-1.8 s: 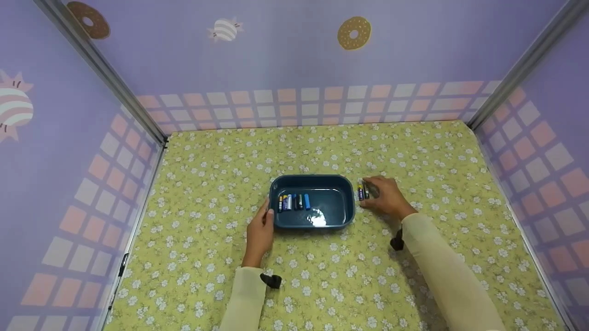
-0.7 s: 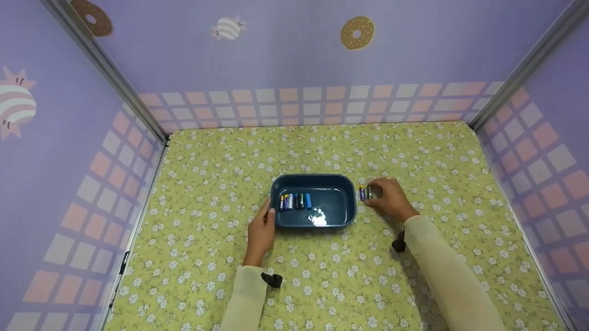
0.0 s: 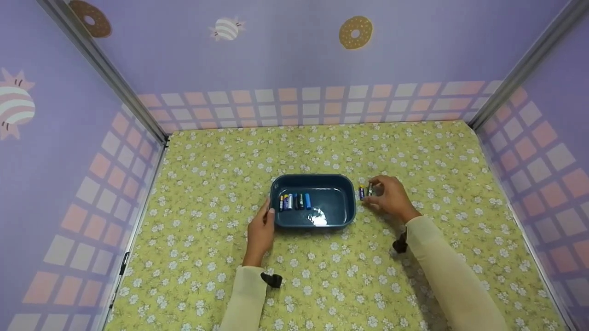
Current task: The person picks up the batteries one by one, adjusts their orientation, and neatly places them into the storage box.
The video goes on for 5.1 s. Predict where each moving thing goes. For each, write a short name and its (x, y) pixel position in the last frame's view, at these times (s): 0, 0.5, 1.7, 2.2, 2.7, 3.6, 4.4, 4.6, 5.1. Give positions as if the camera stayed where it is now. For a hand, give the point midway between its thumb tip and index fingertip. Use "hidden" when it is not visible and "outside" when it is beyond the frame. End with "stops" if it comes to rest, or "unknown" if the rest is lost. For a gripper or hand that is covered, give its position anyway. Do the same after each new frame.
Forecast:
green and black battery: (370, 189) (365, 187) (347, 182) (328, 183) (316, 188) (311, 196) (312, 198) (312, 198) (331, 196)
right hand: (362, 187) (357, 184) (338, 179) (321, 181) (310, 187) (304, 196) (304, 199) (304, 200) (309, 193)

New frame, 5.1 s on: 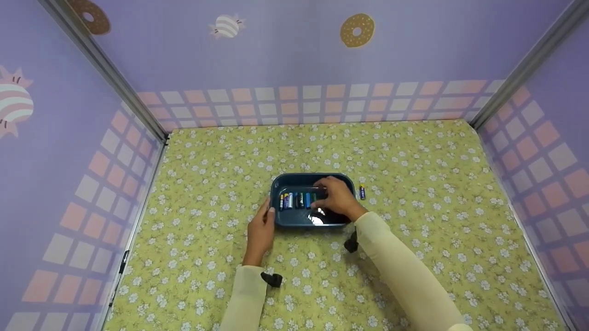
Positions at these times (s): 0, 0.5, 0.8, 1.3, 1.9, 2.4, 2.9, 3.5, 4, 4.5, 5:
blue battery with yellow tip: (363, 192) (363, 192) (363, 192) (363, 192) (362, 191) (362, 191) (363, 190) (357, 179) (334, 182) (318, 189) (313, 195)
right hand: (309, 192) (349, 168) (365, 173) (361, 186) (356, 189) (355, 189) (357, 188) (350, 175) (327, 180) (312, 187) (307, 192)

